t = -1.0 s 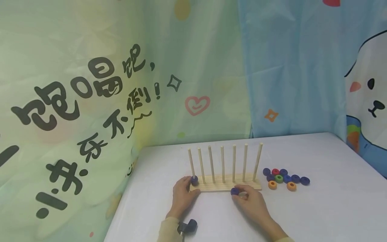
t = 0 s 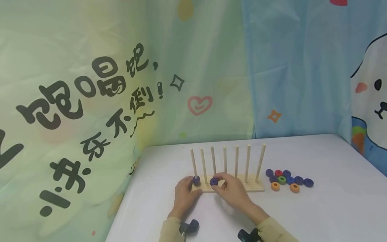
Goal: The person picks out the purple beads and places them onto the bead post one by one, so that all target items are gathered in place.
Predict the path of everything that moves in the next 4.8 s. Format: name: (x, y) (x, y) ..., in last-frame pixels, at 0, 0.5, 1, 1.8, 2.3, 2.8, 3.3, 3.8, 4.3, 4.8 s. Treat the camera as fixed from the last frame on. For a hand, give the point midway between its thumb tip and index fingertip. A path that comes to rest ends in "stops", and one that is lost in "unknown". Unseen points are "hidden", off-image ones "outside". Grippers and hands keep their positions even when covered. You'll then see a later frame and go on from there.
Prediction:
purple bead: (213, 182) (206, 168) (205, 160) (195, 147) (193, 146) (192, 149) (198, 174) stops
right hand: (217, 179) (210, 167) (207, 160) (198, 147) (196, 146) (196, 148) (196, 150) (202, 153) (210, 160) (223, 173)

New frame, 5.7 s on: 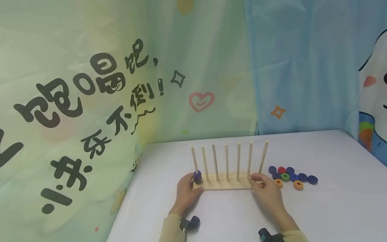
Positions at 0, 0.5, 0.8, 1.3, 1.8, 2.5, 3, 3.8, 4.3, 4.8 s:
purple bead: (276, 176) (276, 176) (276, 176) (276, 176) (272, 178) (271, 177) (268, 174) (250, 182) (242, 187) (238, 191)
right hand: (253, 176) (265, 174) (274, 173) (277, 173) (274, 175) (272, 175) (270, 171) (252, 179) (244, 185) (240, 187)

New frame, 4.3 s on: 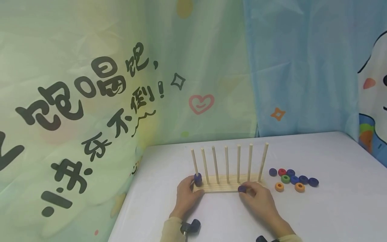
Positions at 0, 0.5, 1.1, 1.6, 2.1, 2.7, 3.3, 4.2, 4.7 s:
purple bead: (242, 190) (239, 193) (227, 201) (220, 200) (213, 191) (203, 170) (196, 153) (192, 149) (197, 173)
right hand: (245, 187) (241, 190) (229, 198) (222, 198) (216, 189) (206, 169) (200, 152) (196, 148) (197, 150)

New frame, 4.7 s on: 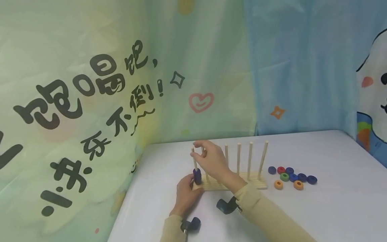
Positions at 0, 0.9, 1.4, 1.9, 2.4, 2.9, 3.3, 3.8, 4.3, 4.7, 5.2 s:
right hand: (197, 148) (225, 173) (250, 178) (262, 179) (272, 175) (292, 171) (305, 171) (315, 175) (318, 177) (316, 177) (315, 178)

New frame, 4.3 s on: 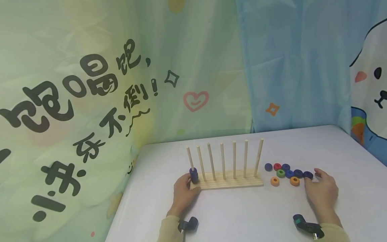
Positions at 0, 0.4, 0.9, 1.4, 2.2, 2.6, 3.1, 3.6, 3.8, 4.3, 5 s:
purple bead: (308, 175) (308, 175) (309, 176) (312, 174) (275, 174) (265, 177) (253, 184) (240, 190) (238, 190) (235, 191) (229, 187)
right hand: (314, 172) (312, 172) (311, 173) (315, 172) (275, 173) (266, 175) (255, 181) (242, 188) (240, 189) (238, 189) (233, 186)

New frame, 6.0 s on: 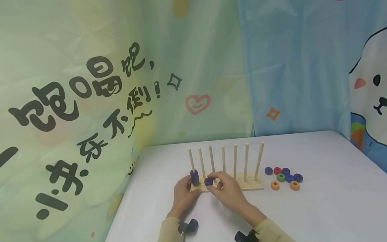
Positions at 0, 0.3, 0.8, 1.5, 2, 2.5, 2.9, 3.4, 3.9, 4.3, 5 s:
purple bead: (209, 182) (204, 178) (198, 167) (193, 151) (190, 148) (190, 147) (190, 150) (193, 168) stops
right hand: (212, 180) (208, 177) (202, 166) (197, 150) (195, 148) (194, 146) (193, 148) (193, 150) (196, 153) (212, 167) (233, 180)

